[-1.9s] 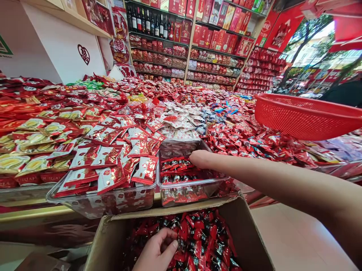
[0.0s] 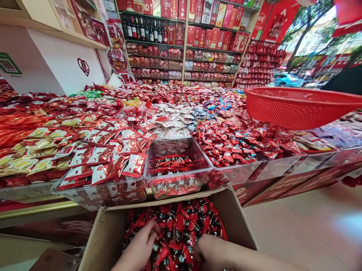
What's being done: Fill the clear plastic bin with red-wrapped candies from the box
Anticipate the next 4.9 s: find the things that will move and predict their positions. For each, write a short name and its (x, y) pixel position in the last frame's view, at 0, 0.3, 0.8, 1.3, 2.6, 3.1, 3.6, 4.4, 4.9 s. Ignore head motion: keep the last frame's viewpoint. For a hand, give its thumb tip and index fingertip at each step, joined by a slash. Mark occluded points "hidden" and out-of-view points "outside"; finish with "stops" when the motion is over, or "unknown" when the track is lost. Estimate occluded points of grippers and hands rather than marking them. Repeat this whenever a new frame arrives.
red and black wrapped candy: hidden (184, 217) (184, 223) (187, 221) (156, 155) hidden hidden hidden hidden
red and black wrapped candy: hidden hidden hidden hidden hidden hidden hidden (170, 228) (169, 151)
left hand: (155, 233)/(160, 233) (179, 230)/(182, 227) (182, 232)/(176, 254) (181, 231)/(183, 251) unknown
right hand: outside/(208, 266) (188, 219)/(193, 217) (189, 212)/(193, 222) (189, 223)/(187, 217) (157, 161)/(159, 158) (157, 158)/(160, 156) (163, 255)/(166, 248) (175, 238)/(175, 227) (171, 156)/(174, 154)

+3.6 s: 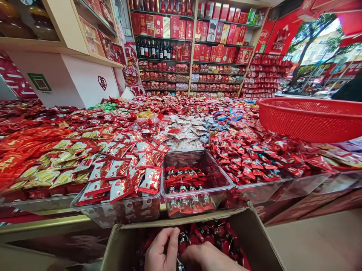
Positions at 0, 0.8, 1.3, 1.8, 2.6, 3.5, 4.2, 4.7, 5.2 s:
red and black wrapped candy: hidden (194, 254) (184, 163) (179, 172) hidden hidden hidden hidden hidden
left hand: (179, 229)/(180, 230) (189, 242)/(194, 247) (146, 235)/(146, 229) (153, 239)/(156, 235) (152, 241)/(156, 238) (153, 243)/(158, 241) (154, 245)/(158, 243) (155, 248)/(161, 246) (164, 262)/(169, 259)
right hand: outside (203, 270)/(199, 254) (186, 168)/(190, 166) (182, 174)/(183, 174) unknown

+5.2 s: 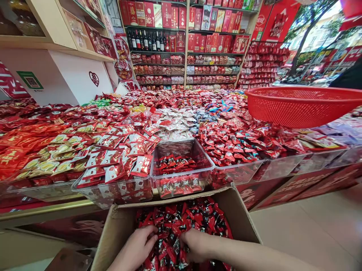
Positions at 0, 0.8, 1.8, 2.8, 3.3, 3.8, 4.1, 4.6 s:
red and black wrapped candy: hidden hidden hidden hidden hidden hidden (183, 223) (184, 203)
left hand: (156, 235)/(161, 233) (180, 217)/(182, 214) (173, 222)/(176, 225) (168, 239)/(172, 236) unknown

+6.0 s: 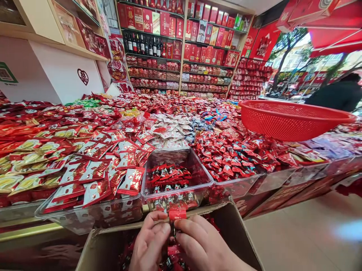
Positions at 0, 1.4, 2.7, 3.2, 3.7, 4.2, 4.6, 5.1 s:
red and black wrapped candy: hidden hidden hidden hidden (171, 243) (177, 233) (174, 234) (178, 223)
right hand: (181, 243)/(175, 238) (181, 176)/(180, 172) outside/(178, 266) outside/(169, 270) (173, 243)/(175, 251) (187, 223)/(189, 233) (192, 236)/(181, 230) (186, 223)/(185, 214)

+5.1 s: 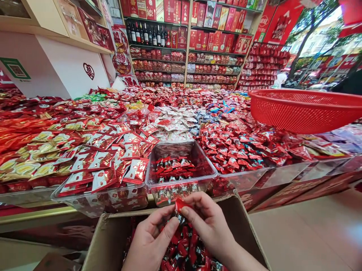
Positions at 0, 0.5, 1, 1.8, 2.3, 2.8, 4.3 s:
red and black wrapped candy: (179, 211) (183, 185) hidden hidden hidden hidden hidden
left hand: (176, 220)/(175, 205) (168, 222)/(169, 222) (167, 230)/(169, 229) (170, 241)/(172, 239) (166, 254)/(169, 246) outside/(174, 249) (185, 245)/(183, 218)
right hand: (186, 211)/(186, 202) (188, 191)/(188, 192) (188, 158)/(189, 160) (191, 169)/(187, 163) (177, 165)/(180, 162) outside/(184, 259) (180, 224)/(186, 224)

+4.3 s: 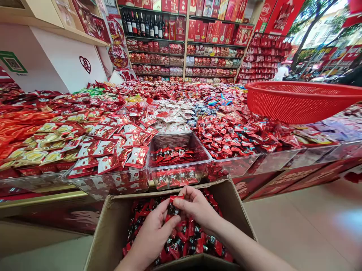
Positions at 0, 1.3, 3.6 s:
red and black wrapped candy: (174, 207) (178, 199) (160, 164)
left hand: (181, 217)/(180, 198) (176, 205)/(170, 196) (161, 222)/(163, 222)
right hand: (177, 200)/(182, 202) (183, 195)/(183, 195) (167, 176)/(164, 172)

